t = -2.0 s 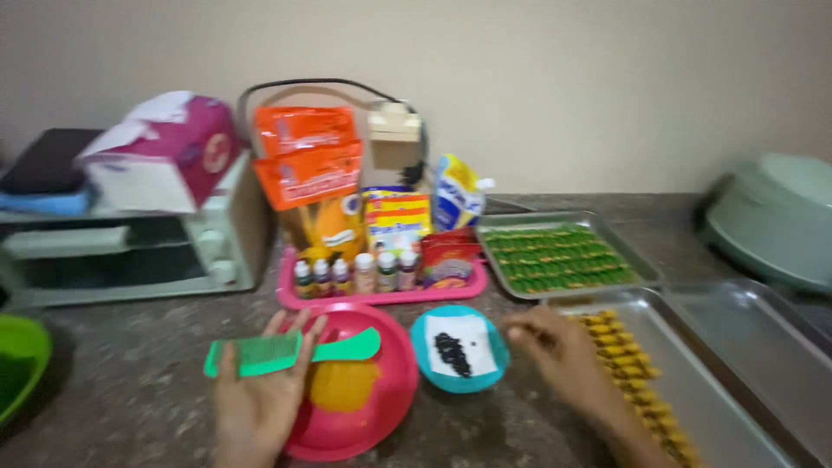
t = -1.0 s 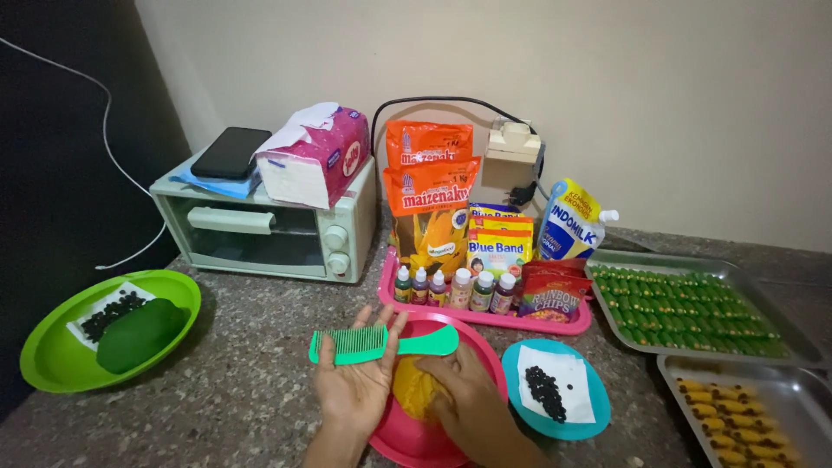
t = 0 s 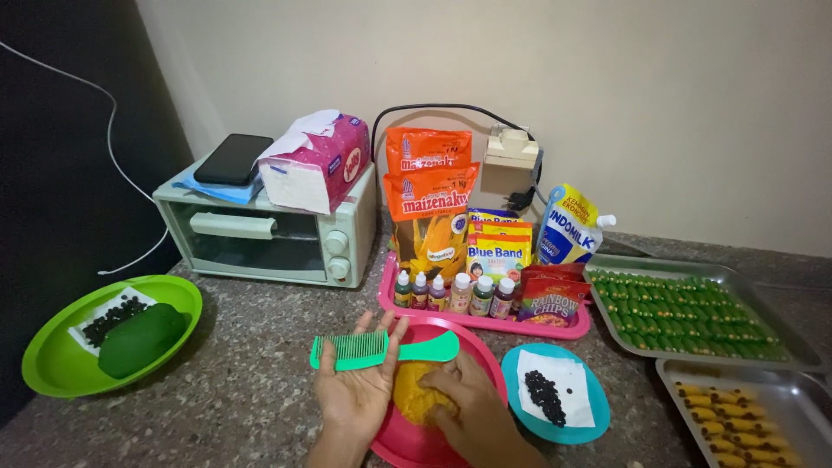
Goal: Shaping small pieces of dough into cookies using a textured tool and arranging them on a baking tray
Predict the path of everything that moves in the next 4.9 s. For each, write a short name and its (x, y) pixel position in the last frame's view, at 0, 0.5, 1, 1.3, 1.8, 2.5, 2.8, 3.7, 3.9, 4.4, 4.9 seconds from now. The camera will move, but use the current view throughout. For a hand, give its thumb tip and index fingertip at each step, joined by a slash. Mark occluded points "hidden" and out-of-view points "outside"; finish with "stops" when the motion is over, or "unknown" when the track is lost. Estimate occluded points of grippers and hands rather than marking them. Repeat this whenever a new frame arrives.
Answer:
green plastic comb: (383, 351) (383, 352) (381, 351) (390, 355) (389, 355) (376, 349) (378, 350) (391, 358) (391, 359) (401, 363) (428, 374)
small yellow dough piece: hidden hidden hidden (390, 379) (367, 390) (357, 384) (359, 386) (371, 389) (362, 394) (383, 402) (398, 401)
left hand: (326, 338)/(369, 313) (327, 338)/(368, 313) (326, 338)/(366, 313) (335, 337)/(382, 310) (335, 336)/(378, 313) (322, 336)/(359, 310) (324, 338)/(363, 311) (338, 338)/(378, 317) (337, 339)/(378, 318) (359, 339)/(401, 323) (405, 394)/(390, 323)
right hand: (437, 410)/(421, 383) (441, 413)/(427, 400) (425, 420)/(426, 410) (416, 413)/(393, 375) (432, 419)/(411, 402) (432, 421)/(413, 391) (432, 430)/(416, 401) (397, 410)/(379, 379) (390, 411)/(374, 391) (403, 393)/(398, 387) (380, 345)/(417, 322)

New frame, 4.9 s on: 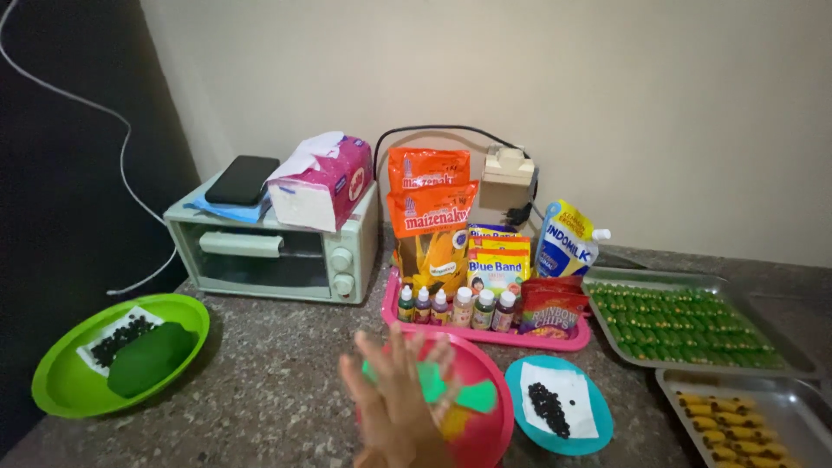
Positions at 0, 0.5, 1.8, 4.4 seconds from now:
green plastic comb: (432, 386) (420, 381) (401, 372) (368, 365)
small yellow dough piece: (404, 413) (422, 411) (404, 405) hidden
left hand: (409, 407)/(394, 336) (388, 354)/(420, 326) (367, 354)/(400, 323) outside/(368, 429)
right hand: (385, 357)/(421, 334) (429, 358)/(388, 319) (414, 369)/(404, 348) (382, 395)/(384, 333)

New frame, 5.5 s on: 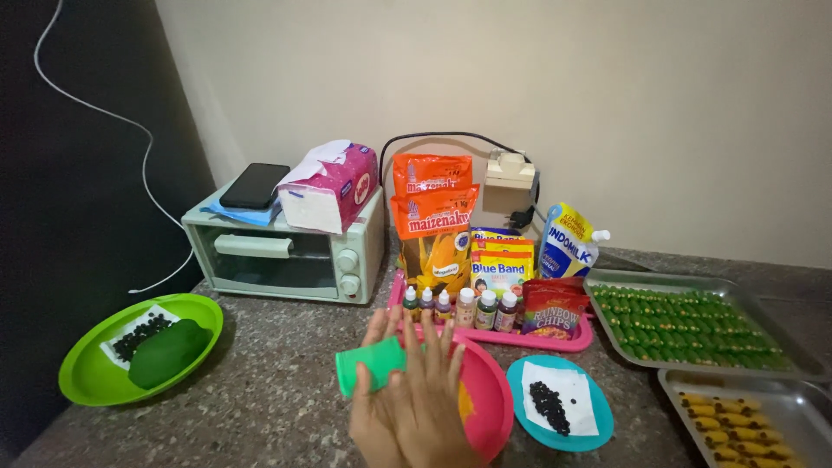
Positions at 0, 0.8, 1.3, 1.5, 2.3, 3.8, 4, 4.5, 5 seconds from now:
green plastic comb: (390, 360) (415, 376) (416, 388) (427, 395) (473, 425) (483, 439) stops
small yellow dough piece: hidden (412, 411) hidden hidden hidden (470, 408) stops
left hand: (360, 362)/(382, 315) (364, 362)/(409, 330) (398, 373)/(430, 357) (404, 356)/(441, 336) (457, 389)/(470, 381) (453, 393)/(490, 390) stops
right hand: (408, 358)/(421, 309) (415, 412)/(418, 411) (422, 365)/(412, 326) (428, 351)/(425, 308) (472, 317)/(473, 285) (584, 405)/(580, 409) (582, 402)/(579, 406) (507, 401)/(507, 402) (491, 406)/(482, 401)

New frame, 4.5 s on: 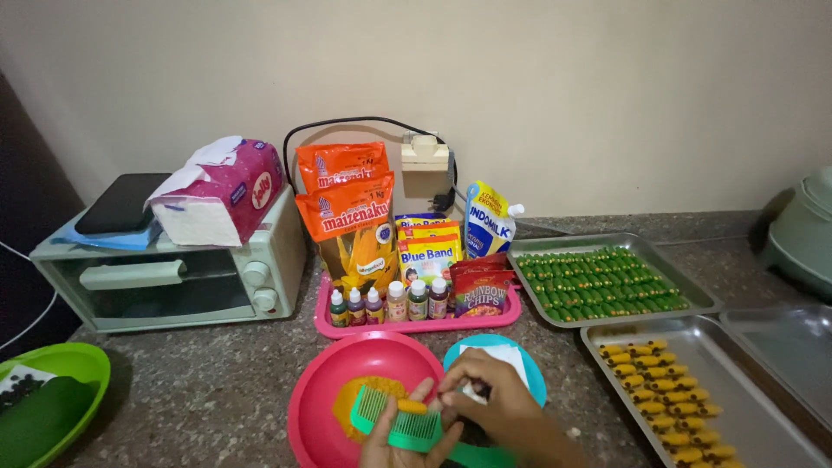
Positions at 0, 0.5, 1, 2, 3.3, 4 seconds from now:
green plastic comb: (428, 436) (428, 434) (427, 436) (425, 435) (424, 435) (412, 430)
right hand: (442, 395)/(442, 395) (426, 403)/(416, 400) (498, 353)/(485, 345) (507, 367)/(500, 369) (422, 417)/(417, 406) (407, 410)/(406, 408)

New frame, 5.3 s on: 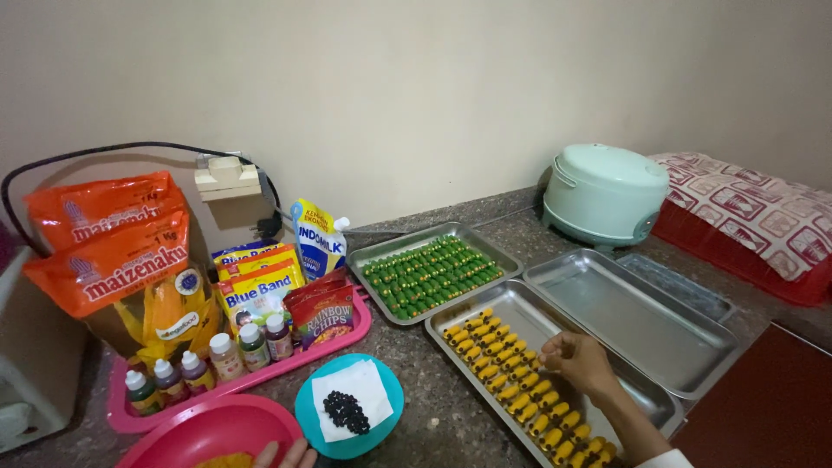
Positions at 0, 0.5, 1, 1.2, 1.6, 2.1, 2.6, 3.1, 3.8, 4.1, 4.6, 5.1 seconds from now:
right hand: (541, 360)/(543, 356) (540, 358)/(540, 360) (457, 332)/(447, 323) (327, 428)/(312, 418) outside/(205, 463) outside outside outside outside outside outside outside

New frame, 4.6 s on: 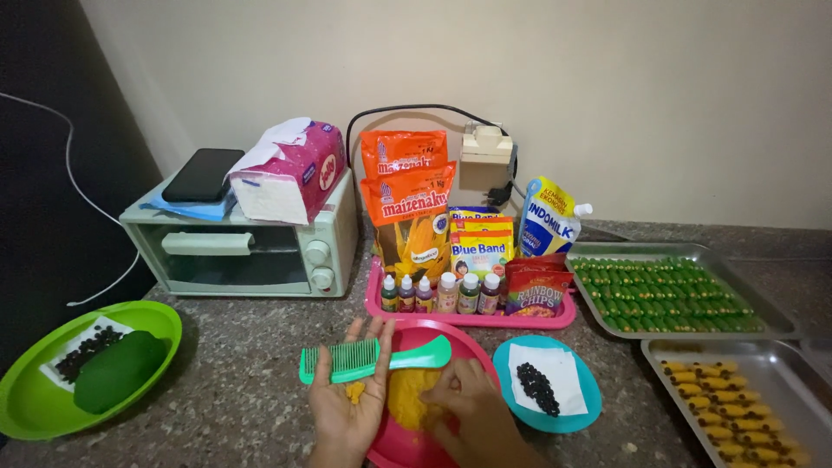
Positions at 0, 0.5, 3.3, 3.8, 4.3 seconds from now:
green plastic comb: (376, 359) (383, 364) (455, 397) (396, 386) (395, 385)
small yellow dough piece: (355, 390) (364, 395) hidden (416, 419) (412, 427)
left hand: (322, 347)/(358, 320) (332, 346)/(370, 321) (376, 384)/(385, 320) (367, 387)/(389, 320) (364, 397)/(389, 326)
right hand: (427, 416)/(422, 399) (429, 411)/(411, 397) (388, 354)/(392, 285) (415, 329)/(436, 277) (414, 343)/(440, 289)

